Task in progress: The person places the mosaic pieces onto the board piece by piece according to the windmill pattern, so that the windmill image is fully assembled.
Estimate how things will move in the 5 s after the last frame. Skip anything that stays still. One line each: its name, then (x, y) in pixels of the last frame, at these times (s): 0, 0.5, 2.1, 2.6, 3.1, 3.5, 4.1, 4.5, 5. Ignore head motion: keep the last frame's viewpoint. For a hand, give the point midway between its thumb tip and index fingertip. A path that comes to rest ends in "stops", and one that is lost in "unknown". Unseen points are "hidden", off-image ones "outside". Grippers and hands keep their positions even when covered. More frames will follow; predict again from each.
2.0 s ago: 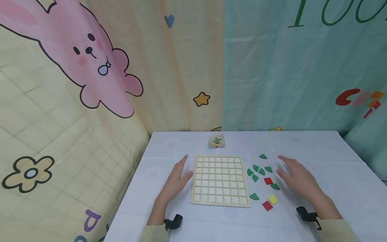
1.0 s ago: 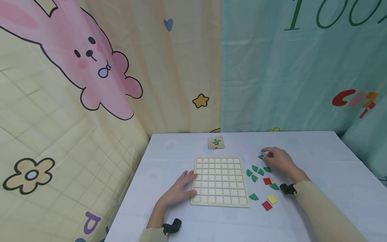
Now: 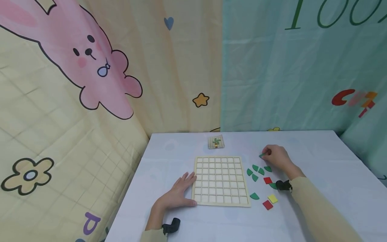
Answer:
green quarter-circle mosaic piece: (262, 156) (261, 155) (230, 158) (224, 161) (220, 163) stops
right hand: (262, 157) (260, 157) (231, 157) (223, 160) (219, 162) stops

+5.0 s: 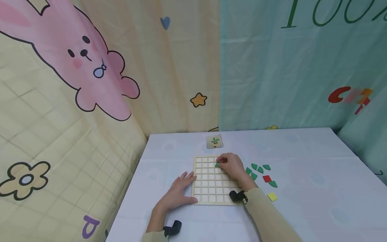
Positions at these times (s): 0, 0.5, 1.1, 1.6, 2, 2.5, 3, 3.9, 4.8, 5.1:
green quarter-circle mosaic piece: (267, 167) (267, 167) (267, 167) (267, 167) (267, 167) (266, 166) (266, 166) (266, 166) (264, 161) (265, 158)
right hand: (216, 164) (219, 160) (256, 156) (263, 162) (265, 165) (266, 168) (266, 168) (267, 168) (265, 163) (265, 159)

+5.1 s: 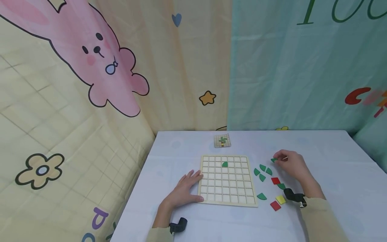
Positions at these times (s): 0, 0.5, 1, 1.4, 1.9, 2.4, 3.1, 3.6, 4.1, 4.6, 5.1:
green quarter-circle mosaic piece: (274, 160) (267, 158) (259, 160) (253, 161) (240, 165) (236, 165) (227, 169) (224, 170) stops
right hand: (274, 161) (268, 159) (259, 161) (254, 162) (241, 166) (236, 165) (227, 169) (225, 171) (224, 171) (225, 171) (231, 167)

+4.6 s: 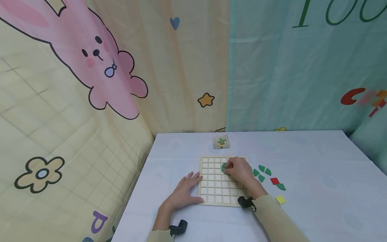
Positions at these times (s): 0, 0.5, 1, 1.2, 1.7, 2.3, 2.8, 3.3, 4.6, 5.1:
green quarter-circle mosaic piece: (262, 168) (262, 168) (262, 168) (261, 167) (261, 167) (261, 166) (261, 167) (260, 166) (248, 164) (244, 166)
right hand: (225, 171) (230, 166) (253, 163) (257, 164) (261, 165) (260, 168) (260, 169) (260, 168) (249, 162) (244, 165)

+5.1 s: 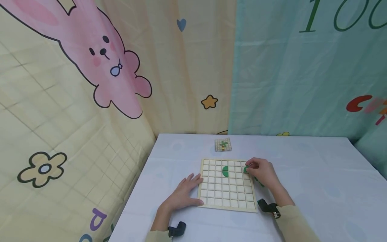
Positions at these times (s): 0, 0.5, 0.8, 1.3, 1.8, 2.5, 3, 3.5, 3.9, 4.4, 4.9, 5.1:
green quarter-circle mosaic piece: (246, 170) (239, 172) (236, 173) (234, 174) stops
right hand: (246, 169) (240, 171) (238, 172) (234, 173) (233, 174) (234, 174) (234, 174) (238, 171) (245, 171) (253, 172) (255, 176) (255, 177)

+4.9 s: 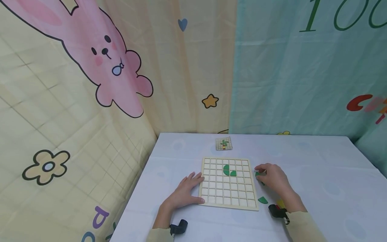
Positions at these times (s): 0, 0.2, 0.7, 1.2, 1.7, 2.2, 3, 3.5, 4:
green quarter-circle mosaic piece: (257, 174) (257, 174) (256, 174) (256, 173) (257, 175) (254, 172) (245, 170) (242, 170) (241, 171)
right hand: (256, 175) (255, 175) (255, 176) (255, 175) (256, 173) (254, 171) (246, 169) (243, 169) (241, 169)

